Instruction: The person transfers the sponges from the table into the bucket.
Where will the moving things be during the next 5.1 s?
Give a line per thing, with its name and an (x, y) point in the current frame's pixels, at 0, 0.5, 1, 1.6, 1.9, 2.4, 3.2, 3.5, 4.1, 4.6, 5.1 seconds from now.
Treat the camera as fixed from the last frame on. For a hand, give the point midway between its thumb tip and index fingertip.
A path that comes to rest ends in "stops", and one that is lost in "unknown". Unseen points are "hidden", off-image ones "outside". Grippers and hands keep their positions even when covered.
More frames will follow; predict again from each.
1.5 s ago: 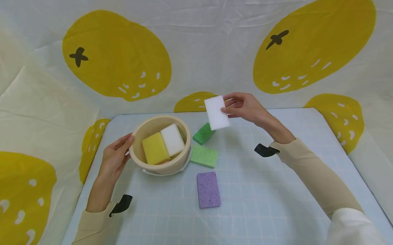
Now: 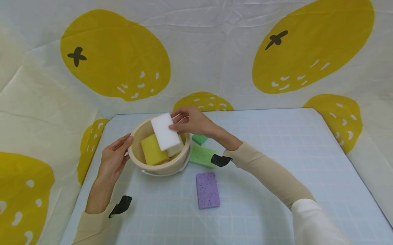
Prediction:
white sponge: (165, 131) (152, 141) (151, 149) stops
light green sponge: (202, 157) (202, 157) (202, 157) (202, 157) (202, 157) (202, 157) (202, 157) (202, 157) (202, 156) (202, 156) (208, 151)
right hand: (169, 124) (155, 134) (151, 141) (159, 135) (167, 131) (185, 125) (203, 134) (206, 140) (205, 151) (205, 152) (213, 146)

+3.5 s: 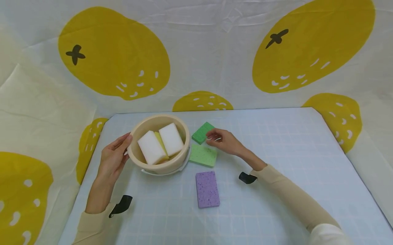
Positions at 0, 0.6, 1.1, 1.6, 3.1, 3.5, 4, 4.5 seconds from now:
light green sponge: (203, 156) (202, 156) (203, 156) (209, 150) (191, 122) (176, 125) (168, 130) (166, 134)
right hand: (206, 140) (205, 150) (205, 152) (213, 145) (199, 118) (183, 121) (173, 126) (169, 130)

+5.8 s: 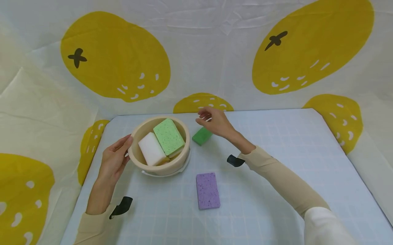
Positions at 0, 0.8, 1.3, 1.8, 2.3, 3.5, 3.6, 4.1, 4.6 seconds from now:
dark green sponge: (203, 135) (203, 135) (203, 135) (201, 133) (202, 133) (205, 130) (205, 129) (204, 122) (188, 124)
right hand: (196, 118) (207, 117) (209, 121) (207, 128) (206, 129) (213, 121) (214, 120) (212, 111) (195, 111)

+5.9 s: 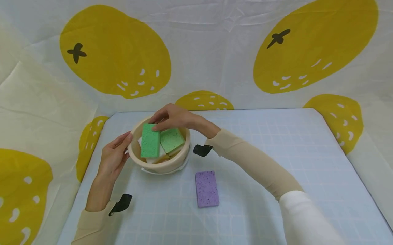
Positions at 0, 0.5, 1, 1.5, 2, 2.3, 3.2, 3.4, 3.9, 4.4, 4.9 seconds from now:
right hand: (149, 127) (146, 127) (161, 124) (178, 123) (191, 128) (198, 137) (209, 164) (210, 171) (211, 179) (211, 179) (212, 171)

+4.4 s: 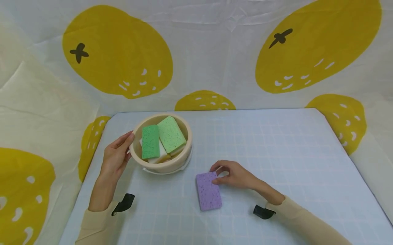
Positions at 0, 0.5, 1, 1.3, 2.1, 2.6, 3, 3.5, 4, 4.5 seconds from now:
purple sponge: (209, 191) (209, 183) (204, 175) (201, 167) (185, 141) (174, 131) (169, 134) stops
right hand: (213, 179) (213, 171) (209, 161) (205, 153) (191, 127) (180, 117) (172, 120) (175, 120) (191, 118) (214, 121)

